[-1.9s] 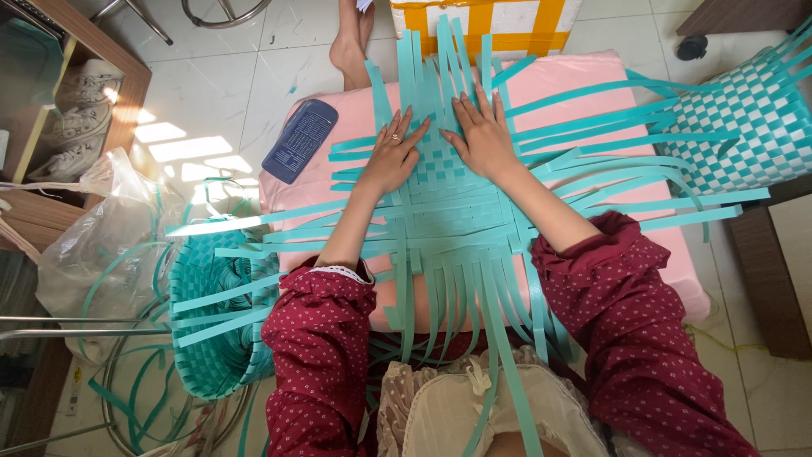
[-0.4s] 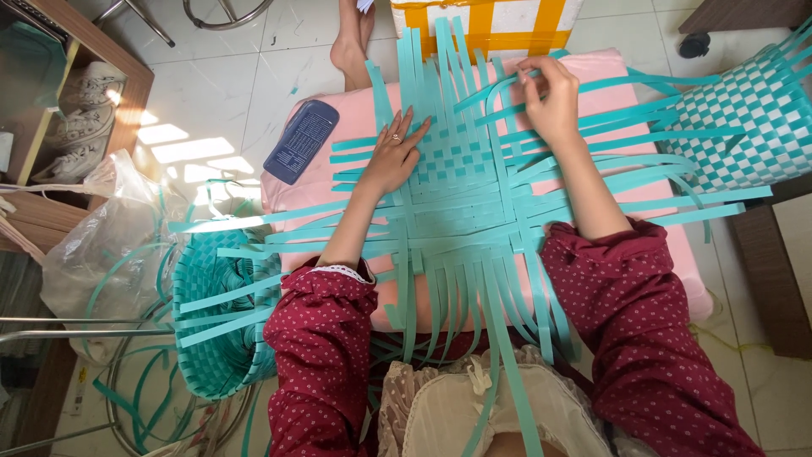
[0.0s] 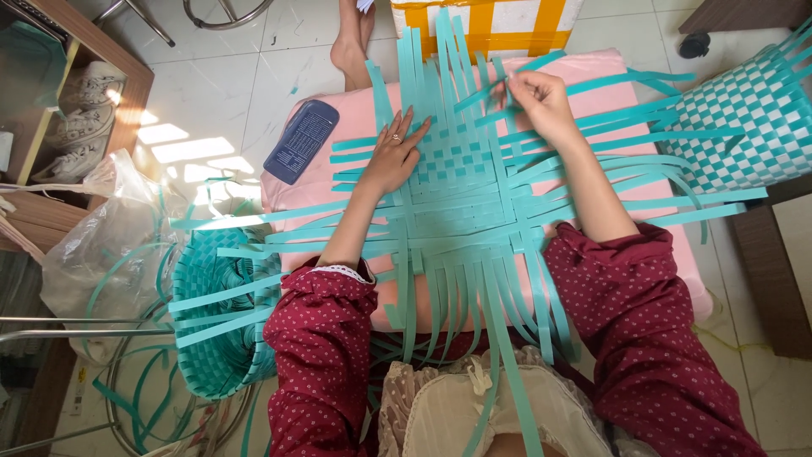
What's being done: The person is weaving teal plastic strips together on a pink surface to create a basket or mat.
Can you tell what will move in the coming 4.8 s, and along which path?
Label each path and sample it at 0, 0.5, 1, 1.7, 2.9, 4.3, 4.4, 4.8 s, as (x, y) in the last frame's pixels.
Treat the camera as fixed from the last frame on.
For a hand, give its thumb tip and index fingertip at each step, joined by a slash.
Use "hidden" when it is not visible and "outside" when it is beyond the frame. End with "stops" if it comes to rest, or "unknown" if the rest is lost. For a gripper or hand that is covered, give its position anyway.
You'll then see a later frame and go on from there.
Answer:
dark teal plastic strip: (518, 74) (517, 75) (517, 75) (517, 75) (517, 75) (505, 64) (505, 61) (513, 69)
right hand: (509, 80)/(501, 79) (493, 121)/(504, 110) (484, 132)/(503, 101) (486, 129)/(500, 97) (604, 39)/(597, 28) (488, 107)/(482, 92) (489, 106)/(480, 93) (488, 115)/(485, 95)

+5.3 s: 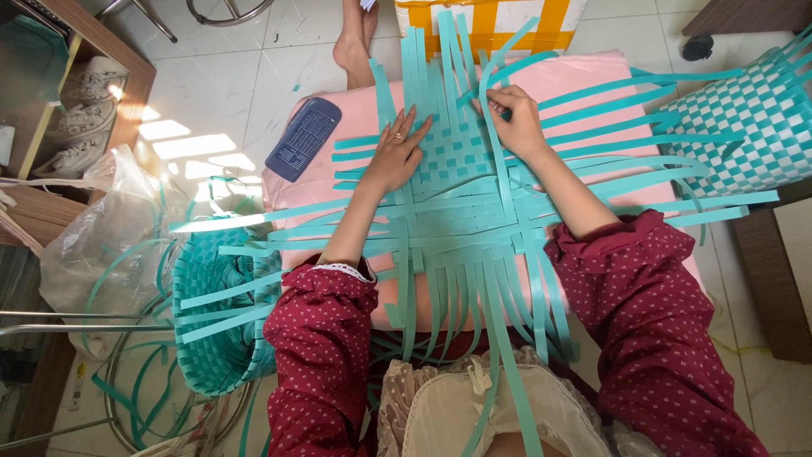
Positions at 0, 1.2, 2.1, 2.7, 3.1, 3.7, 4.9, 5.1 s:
dark teal plastic strip: (515, 67) (517, 71) (517, 71) (519, 70) (508, 50) (525, 38) (528, 36) (528, 44)
right hand: (486, 107)/(485, 93) (426, 133)/(418, 115) (444, 104)/(445, 92) (471, 114)/(456, 101) (457, 83)/(452, 73) (468, 81)/(476, 77) (456, 114)/(469, 111) (454, 115)/(464, 113)

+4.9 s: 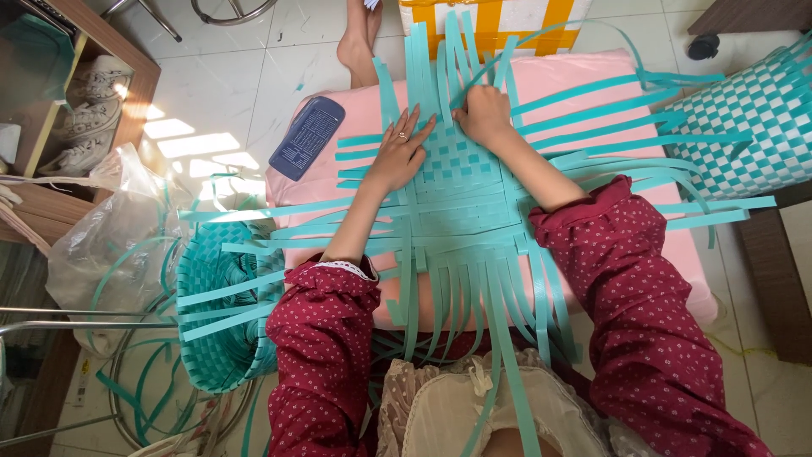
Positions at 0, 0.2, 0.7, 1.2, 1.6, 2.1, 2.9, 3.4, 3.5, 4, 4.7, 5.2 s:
dark teal plastic strip: (533, 36) (533, 44) (532, 45) (532, 31) (530, 51) (532, 52) (531, 48) (529, 75) (529, 75) (509, 45) (512, 30) (512, 36)
right hand: (460, 113)/(473, 111) (458, 115)/(468, 113) (466, 114)/(464, 98) (464, 108)/(469, 107) (465, 110)/(475, 111) (457, 118)/(466, 105) (461, 117)/(459, 110) (470, 124)/(460, 107) (472, 120)/(467, 103) (467, 101)/(466, 88) (448, 104)/(449, 108) (455, 110)/(456, 109)

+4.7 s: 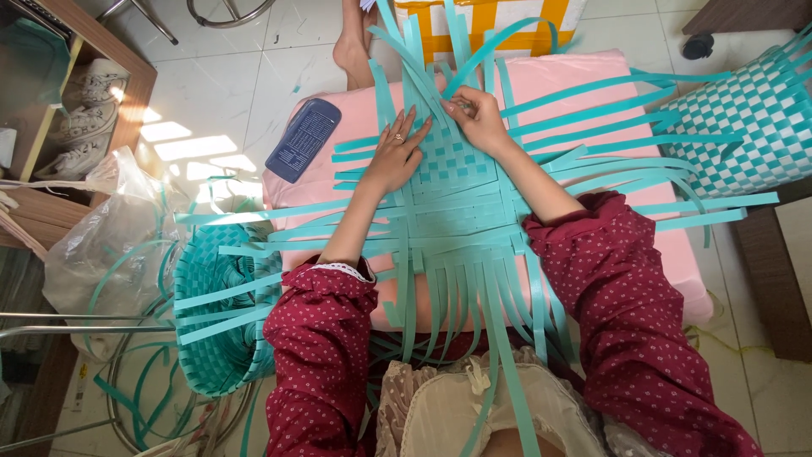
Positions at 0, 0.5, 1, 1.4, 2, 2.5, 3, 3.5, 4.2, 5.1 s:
dark teal plastic strip: (507, 32) (508, 37) (496, 36) (496, 49) (509, 48) (508, 68) (509, 59) (508, 54) (502, 33) (507, 34)
right hand: (445, 105)/(446, 109) (452, 111)/(452, 110) (457, 110)/(456, 116) (462, 98)/(451, 96) (458, 103)/(454, 90) (469, 90)/(464, 83) (462, 116)/(477, 98) (470, 105)/(476, 97) (461, 101)/(460, 86) (452, 118)/(460, 113)

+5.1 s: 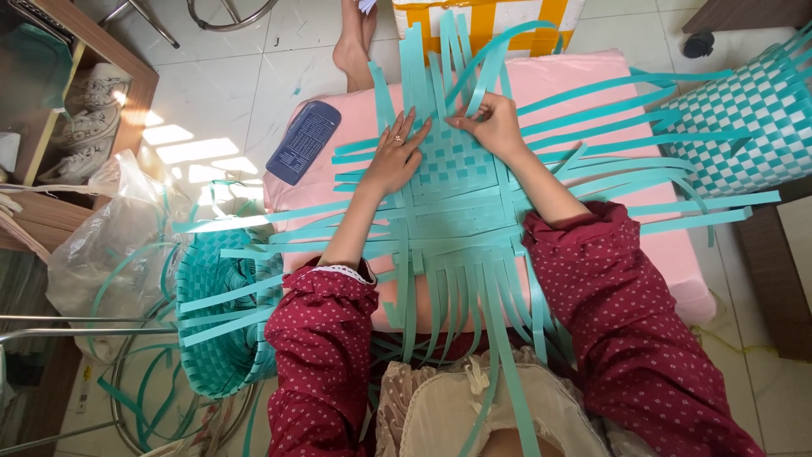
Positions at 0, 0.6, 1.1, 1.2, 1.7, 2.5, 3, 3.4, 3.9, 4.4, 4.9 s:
dark teal plastic strip: (507, 34) (512, 71) (512, 62) (511, 61) (514, 25) (516, 69) (515, 71) (515, 71) (515, 71) (516, 71) (514, 46)
right hand: (454, 119)/(461, 114) (496, 113)/(492, 100) (471, 112)/(482, 103) (471, 109)/(485, 92) (474, 119)/(487, 113) (502, 105)/(501, 93) (500, 109)/(506, 93) (522, 96)/(528, 79) (507, 98)/(522, 69) (489, 99)/(509, 82) (507, 82)/(503, 79)

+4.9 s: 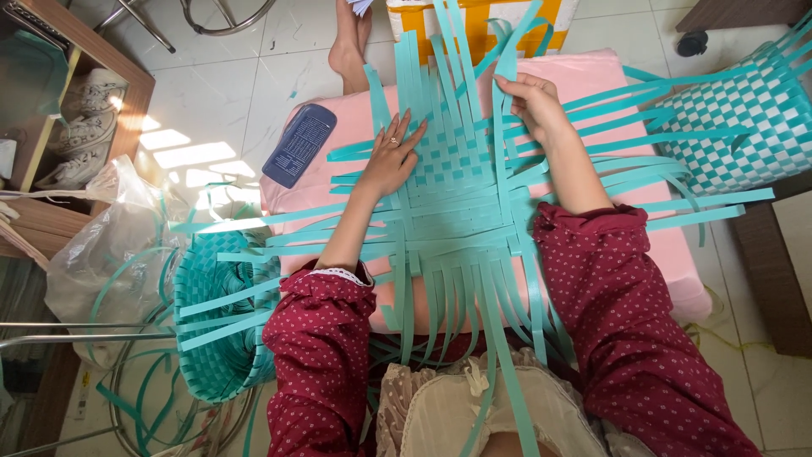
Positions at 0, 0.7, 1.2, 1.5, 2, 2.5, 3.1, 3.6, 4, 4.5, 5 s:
dark teal plastic strip: (507, 44) (507, 74) (509, 66) (514, 82) (518, 109) (526, 109) (522, 110) (522, 114) stops
left hand: (411, 153)/(424, 123) (412, 152)/(425, 122) (385, 135)/(375, 93) (374, 144)/(369, 105) (387, 161)/(384, 132) (389, 163)/(385, 137) (391, 166)/(386, 135) (389, 168)/(388, 135) (392, 172)/(389, 139) (396, 171)/(392, 143) (401, 174)/(402, 146)
right hand: (501, 81)/(497, 78) (503, 90)/(507, 70) (512, 76)/(515, 47) (506, 95)/(506, 70) (513, 123)/(517, 97) (616, 73)/(646, 85) (506, 141)/(507, 111) (515, 135)/(513, 114) (457, 152)/(460, 118) (447, 157)/(459, 122) (449, 157)/(459, 127)

